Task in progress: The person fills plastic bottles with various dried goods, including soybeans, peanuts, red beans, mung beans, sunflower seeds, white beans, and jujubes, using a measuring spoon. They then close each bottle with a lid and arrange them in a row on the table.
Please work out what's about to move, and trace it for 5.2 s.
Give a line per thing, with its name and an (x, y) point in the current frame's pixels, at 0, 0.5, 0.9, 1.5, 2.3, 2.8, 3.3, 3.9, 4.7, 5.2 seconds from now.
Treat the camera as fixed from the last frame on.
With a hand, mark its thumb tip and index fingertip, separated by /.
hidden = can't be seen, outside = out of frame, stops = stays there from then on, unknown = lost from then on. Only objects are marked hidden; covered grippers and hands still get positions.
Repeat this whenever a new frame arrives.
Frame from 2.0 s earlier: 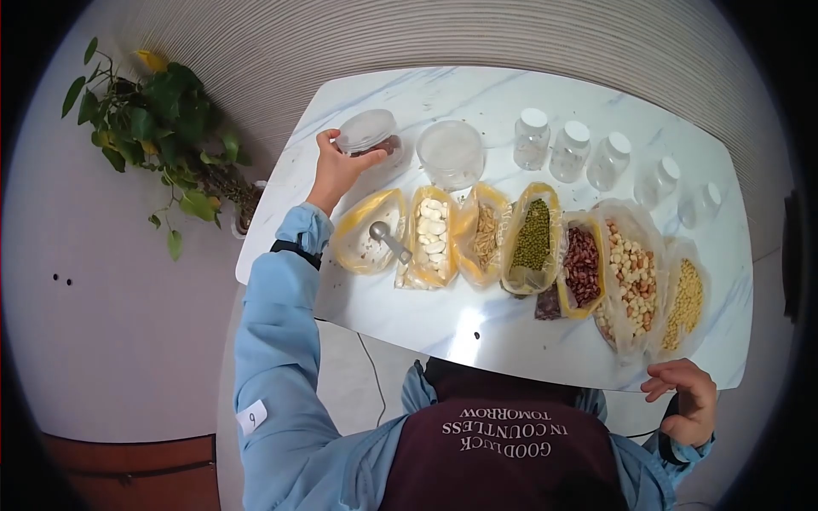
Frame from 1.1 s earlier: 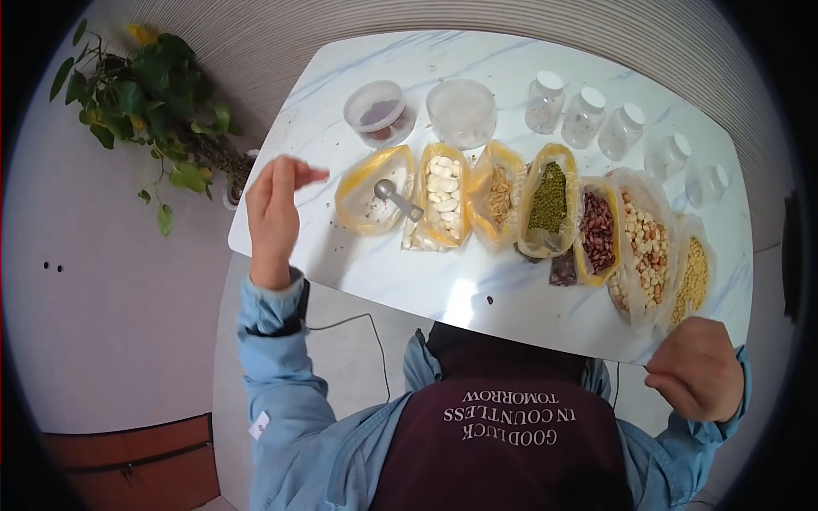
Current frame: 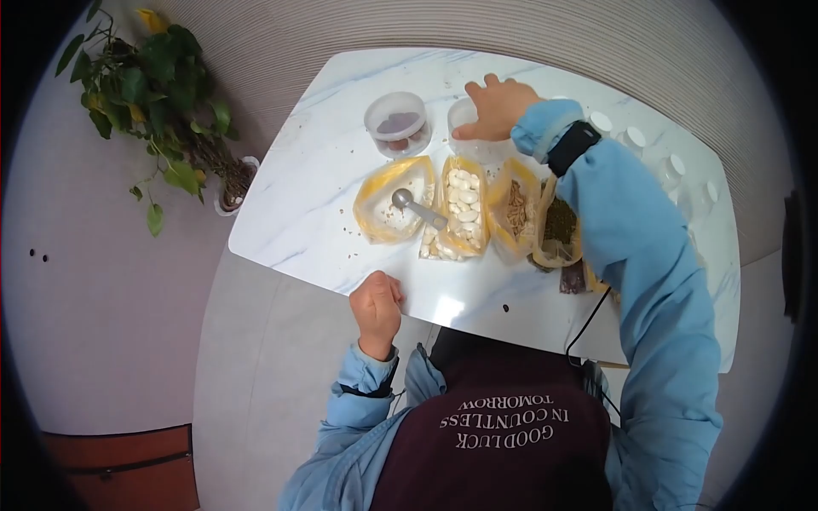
clear round plastic tub: (476, 134) (477, 134) (413, 131) (429, 331) (374, 289) (369, 288) (370, 280) (384, 282) (403, 283) (439, 294)
translucent round lid: (476, 121) (478, 122) (432, 118) (458, 305) (501, 245) (522, 291) (524, 308) stops
metal measuring spoon: (418, 208) (418, 208) (418, 208) (418, 208) (418, 208) (418, 208) (418, 208) (415, 206) (463, 131) (493, 180)
left hand: (370, 273)/(395, 298) (380, 273)/(347, 260) (446, 294)/(337, 271) (415, 365)/(403, 295) (315, 302)/(397, 247) (312, 292)/(395, 245) (314, 289)/(394, 244) (320, 288)/(398, 248) (335, 278)/(421, 241) (369, 280)/(448, 247)
right hand: (460, 136)/(474, 92) (470, 149)/(470, 97) (429, 165)/(425, 75) (457, 366)/(439, 262) (517, 293)/(473, 202) (534, 346)/(488, 303) (498, 263)/(492, 247) (450, 232)/(453, 231) (500, 122)/(513, 135) (517, 168)/(529, 175)

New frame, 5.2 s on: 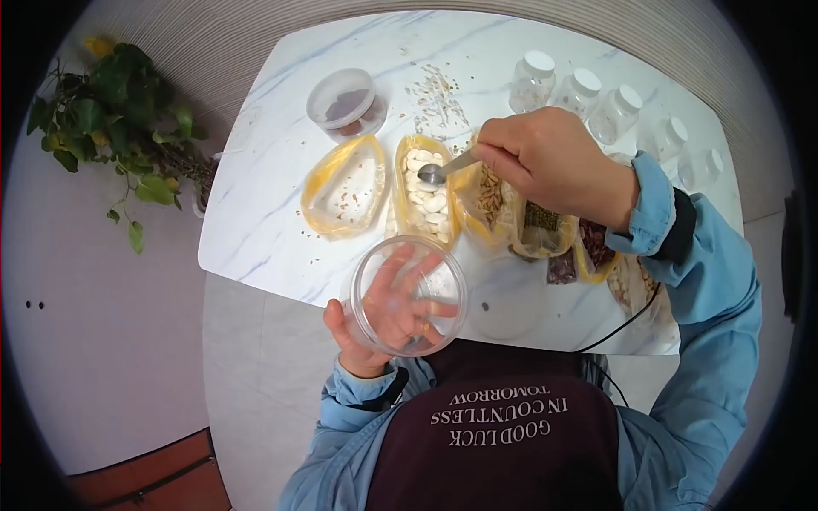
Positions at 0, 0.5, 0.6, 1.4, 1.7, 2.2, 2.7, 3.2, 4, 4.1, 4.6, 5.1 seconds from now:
clear round plastic tub: (408, 298) (379, 298) (356, 280) (376, 232) (378, 217) (270, 133) (244, 115) (296, 148) (349, 167) (348, 172) (296, 172) (306, 182)
metal measuring spoon: (454, 165) (461, 184) (464, 179) (413, 172) (396, 224) (447, 119) (430, 163) (448, 140) (358, 132) (358, 114) (436, 154) (449, 155)
left hand: (321, 302)/(411, 246) (296, 303)/(385, 237) (282, 291)/(368, 223) (299, 257)/(374, 198) (294, 232)/(384, 184) (200, 134)/(279, 78) (180, 145)/(255, 90) (232, 177)/(299, 134) (285, 182)/(361, 148) (289, 186)/(361, 151) (254, 194)/(319, 152) (264, 201)/(332, 164)
right hand: (482, 150)/(498, 156) (496, 162)/(502, 183) (499, 157)/(505, 179) (486, 134)/(492, 156) (510, 187)/(490, 163) (502, 90)/(500, 103) (464, 145)/(474, 155) (493, 112)/(497, 137) (443, 108)/(438, 100) (458, 85)/(448, 82) (463, 137)/(480, 144) (469, 127)/(479, 150)

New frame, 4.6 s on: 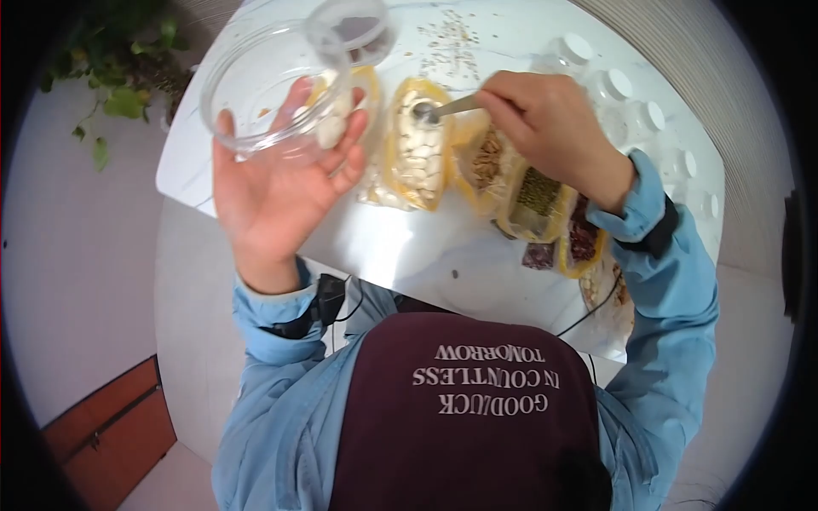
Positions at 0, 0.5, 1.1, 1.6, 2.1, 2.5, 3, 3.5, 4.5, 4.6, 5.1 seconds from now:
clear round plastic tub: (281, 95) (290, 107) (318, 114) (353, 99) (317, 85) (316, 112) (317, 116) (318, 121) (354, 129) (341, 131) (319, 130)
metal measuring spoon: (450, 107) (457, 111) (497, 26) (405, 38) outside (442, 95) (439, 120) (477, 77) (436, 22) (454, 29) (430, 111)
left hand: (228, 114)/(313, 76) (238, 123)/(325, 92) (260, 126)/(351, 100) (269, 108)/(368, 83) (234, 100)/(330, 63) (244, 128)/(329, 95) unknown
right hand: (483, 98)/(497, 109) (488, 88)/(490, 114) (586, 29)/(582, 53) (518, 12)/(495, 22) (576, 1)/outside (484, 88)/(484, 86) (478, 98)/(479, 120) (537, 61)/(529, 80) (535, 29)/(520, 33) (529, 28)/(516, 36) (470, 103)/(471, 110)

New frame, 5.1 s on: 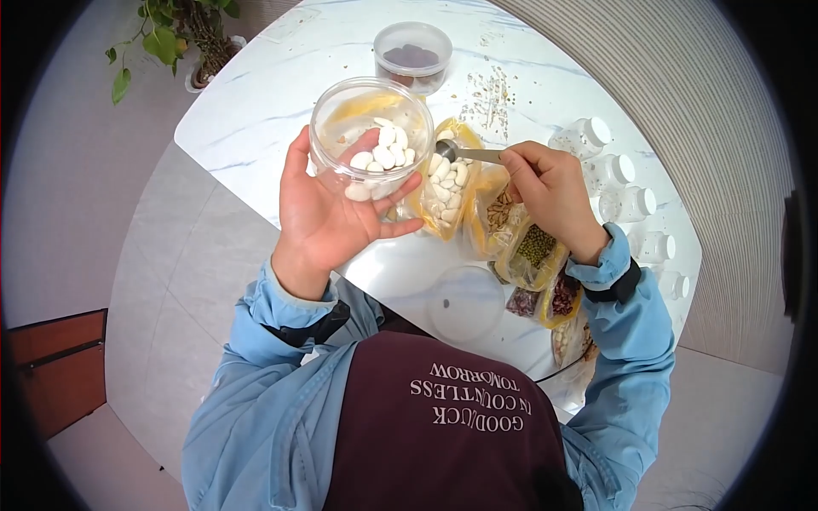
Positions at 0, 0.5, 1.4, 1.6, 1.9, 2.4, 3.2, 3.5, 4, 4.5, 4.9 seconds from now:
clear round plastic tub: (371, 138) (370, 137) (412, 154) (398, 150) (348, 130) (330, 125) (337, 121) (340, 120) (343, 122) (338, 119) (385, 135)
metal measuring spoon: (470, 153) (477, 163) (490, 131) (478, 124) (502, 92) (451, 99) (450, 120) (440, 140) (438, 149) (473, 115) (497, 81)
left hand: (311, 135)/(382, 128) (309, 133)/(385, 127) (339, 137)/(426, 144) (329, 134)/(414, 136) (290, 131)/(370, 120) (283, 130)/(353, 117) (300, 130)/(358, 116) (302, 129)/(359, 114) (302, 128)/(359, 114) (288, 127)/(359, 107) (324, 125)/(412, 125)
right hand: (507, 157)/(504, 163) (520, 152)/(512, 169) (564, 151)/(551, 150) (558, 159)/(552, 148) (547, 103)/(535, 100) (470, 115)/(466, 109) (478, 108)/(472, 125) (476, 123)/(470, 140) (469, 133)/(465, 152) (522, 107)/(511, 120) (577, 91)/(551, 99)

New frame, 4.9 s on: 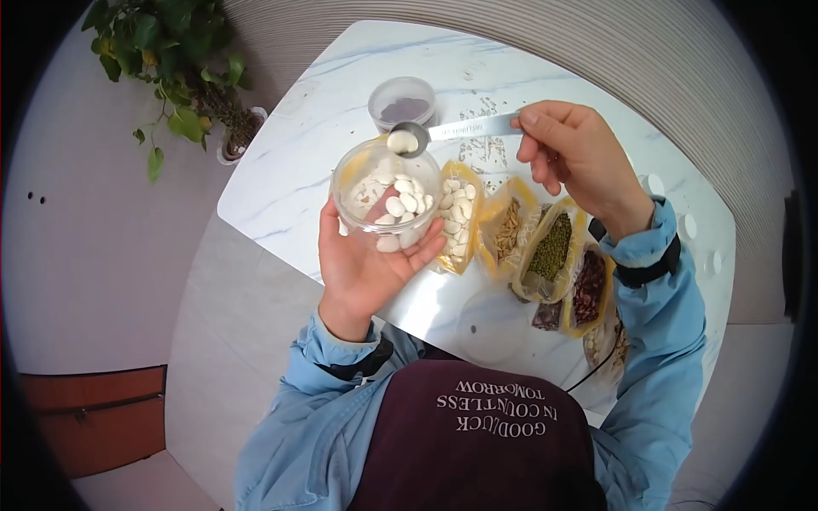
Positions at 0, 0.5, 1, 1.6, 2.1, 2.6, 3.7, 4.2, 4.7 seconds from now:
clear round plastic tub: (386, 194) (393, 195) (401, 196) (383, 196) (380, 198) (378, 199) (401, 206) (386, 202) (384, 201)
metal measuring spoon: (455, 130) (448, 149) (473, 126) (487, 161) (468, 197) (480, 189) (474, 148) (465, 189) (477, 195)
right hand: (524, 115)/(507, 129) (522, 132)/(501, 136) (544, 109)/(526, 125) (542, 134)/(531, 151) (495, 185)/(495, 187) (516, 163)/(513, 176) (527, 151)/(519, 143) (487, 188)/(487, 184) (509, 167)/(507, 179)

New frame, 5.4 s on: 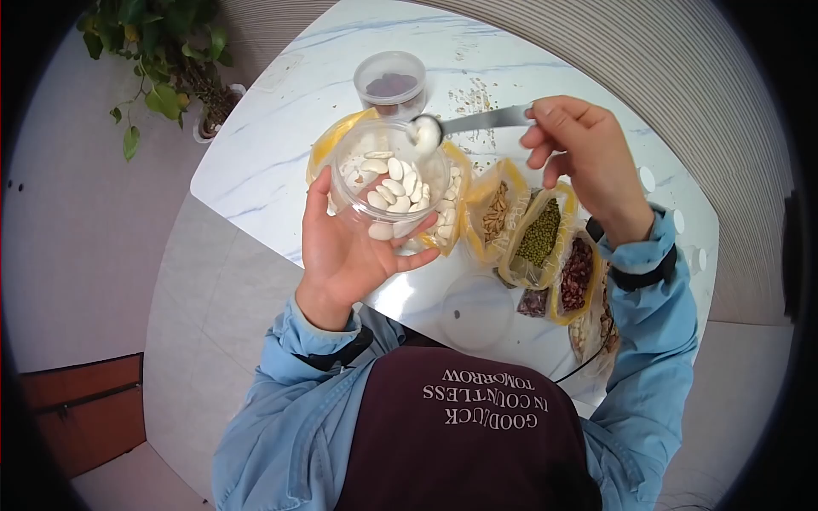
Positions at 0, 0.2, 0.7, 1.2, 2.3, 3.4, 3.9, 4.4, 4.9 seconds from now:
clear round plastic tub: (389, 178) (392, 179) (366, 177) (363, 174) (384, 184) (354, 178) (354, 178) (378, 181) (377, 185)
metal measuring spoon: (472, 123) (434, 167) (463, 151) (462, 191) (432, 168) (455, 192) (473, 178) (487, 120) (482, 142)
left hand: (328, 174)/(400, 164) (329, 176)/(402, 165) (310, 183)/(376, 164) (308, 180)/(374, 159) (325, 182)/(399, 168) (305, 183)/(375, 164) (304, 181)/(377, 163) (320, 181)/(392, 166) (329, 183)/(400, 173)
right hand: (538, 104)/(522, 119) (496, 169)/(486, 154) (493, 148)/(486, 143) (494, 166)/(490, 182) (498, 157)/(482, 151) (486, 174)/(483, 188) (514, 155)/(507, 169) (557, 109)/(539, 123) (533, 157)/(527, 147)

